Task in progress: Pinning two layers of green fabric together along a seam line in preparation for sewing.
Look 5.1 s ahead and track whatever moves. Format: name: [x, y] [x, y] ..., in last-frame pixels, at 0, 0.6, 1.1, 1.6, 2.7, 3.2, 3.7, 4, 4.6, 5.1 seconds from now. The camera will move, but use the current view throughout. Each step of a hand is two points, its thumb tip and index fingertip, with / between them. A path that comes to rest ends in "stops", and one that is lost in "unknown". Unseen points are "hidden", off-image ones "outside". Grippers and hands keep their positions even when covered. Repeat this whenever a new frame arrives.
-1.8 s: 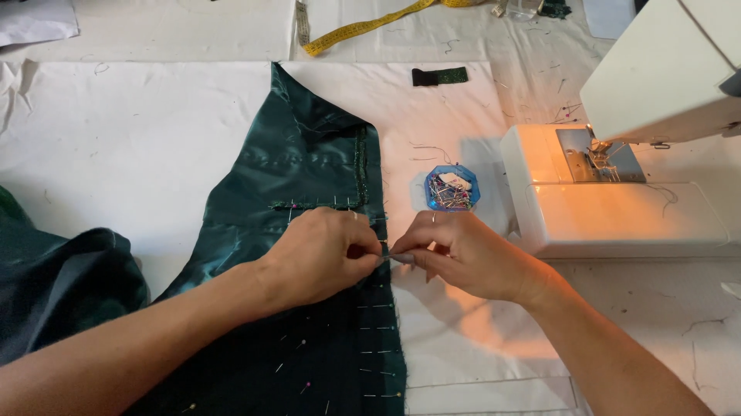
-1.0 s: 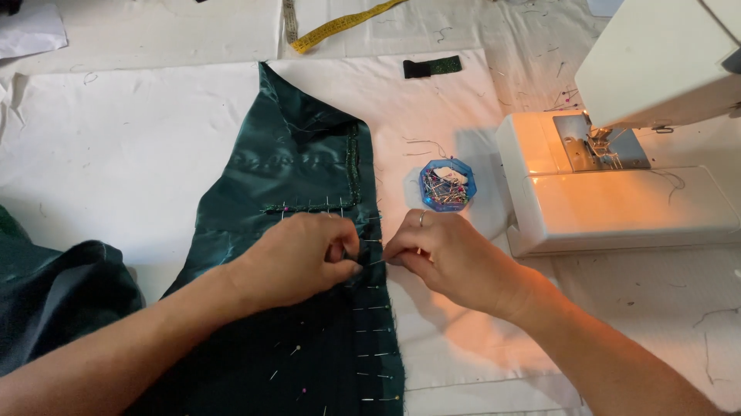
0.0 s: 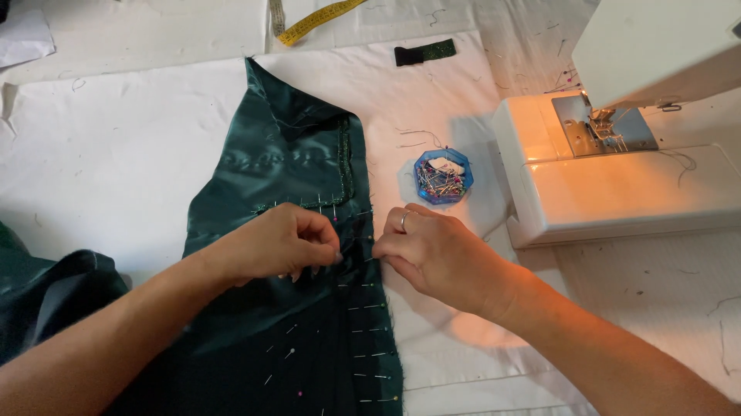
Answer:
left hand: [340, 255]/[337, 262] [352, 277]/[345, 255] [344, 268]/[334, 272] [332, 263]/[332, 268] [323, 270]/[323, 272] [321, 270]/[320, 275] [319, 270]/[315, 273] [322, 271]/[322, 273] [332, 264]/[331, 270] [341, 273]/[328, 283]
right hand: [383, 253]/[379, 260] [373, 255]/[365, 255] [388, 260]/[391, 265] [392, 263]/[395, 267] [387, 260]/[381, 266] [386, 260]/[387, 268] [386, 259]/[390, 270] [389, 256]/[399, 268] [391, 246]/[402, 260] [375, 255]/[366, 258]

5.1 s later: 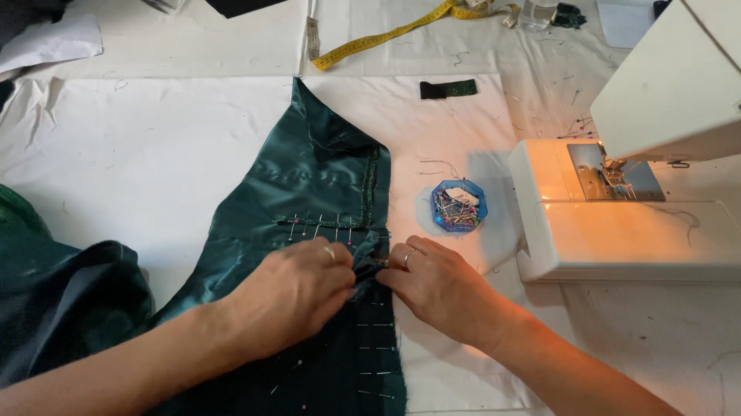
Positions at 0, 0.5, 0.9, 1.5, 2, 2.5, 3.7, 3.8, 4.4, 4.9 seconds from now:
dark green satin garment: [306, 257] [293, 258] [285, 263] stops
straight sewing pin: [370, 266] [370, 268] [364, 282] hidden hidden [371, 288] [382, 279] [384, 281] [370, 273] [373, 259]
left hand: [356, 289]/[342, 297] [350, 352]/[361, 295] [344, 350]/[357, 293] [347, 354]/[351, 290] [351, 354]/[336, 303] [349, 357]/[331, 307] [343, 354]/[348, 297] [345, 346]/[344, 295] [347, 369]/[355, 291] [347, 369]/[357, 292]
right hand: [389, 274]/[380, 276] [392, 270]/[381, 265] [390, 271]/[378, 281] [387, 284]/[384, 298] [404, 288]/[385, 289] [373, 293]/[377, 297] [388, 276]/[391, 287] [389, 280]/[396, 289] [379, 276]/[384, 282] [384, 258]/[389, 265]

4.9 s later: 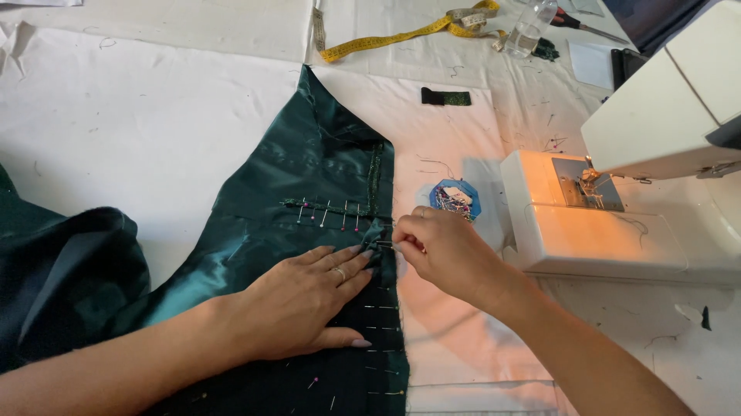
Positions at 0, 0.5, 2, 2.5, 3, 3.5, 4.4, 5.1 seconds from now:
straight sewing pin: [387, 244] [390, 262] hidden hidden hidden hidden hidden hidden
left hand: [365, 342]/[372, 273] [362, 347]/[368, 279] [354, 341]/[364, 282] [353, 341]/[363, 284] [353, 338]/[363, 285] [352, 339]/[363, 286] [350, 316]/[356, 281] [345, 323]/[348, 285]
right hand: [399, 243]/[403, 249] [410, 260]/[415, 266] [400, 277]/[400, 280] [401, 275]/[397, 280] [389, 271]/[379, 269] [385, 276]/[399, 273] [434, 240]/[427, 228] [398, 272]/[385, 271]

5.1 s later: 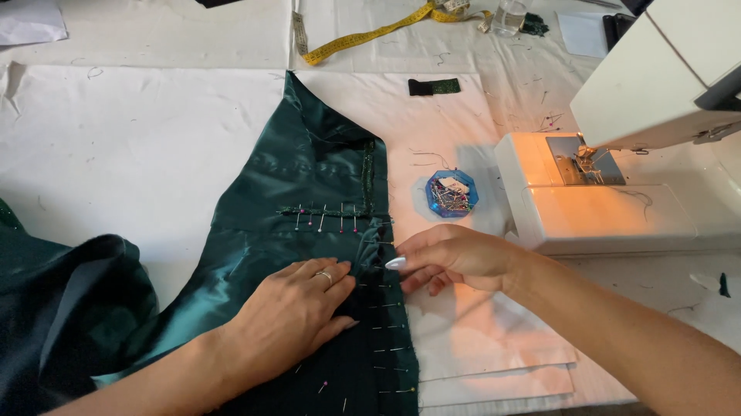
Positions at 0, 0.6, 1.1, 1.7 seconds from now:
left hand: [351, 323]/[350, 285] [355, 321]/[369, 284] [356, 322]/[368, 283] [370, 349]/[370, 269]
right hand: [397, 268]/[386, 268] [381, 254]/[396, 256] [373, 268]/[385, 250] [397, 246]/[407, 221]

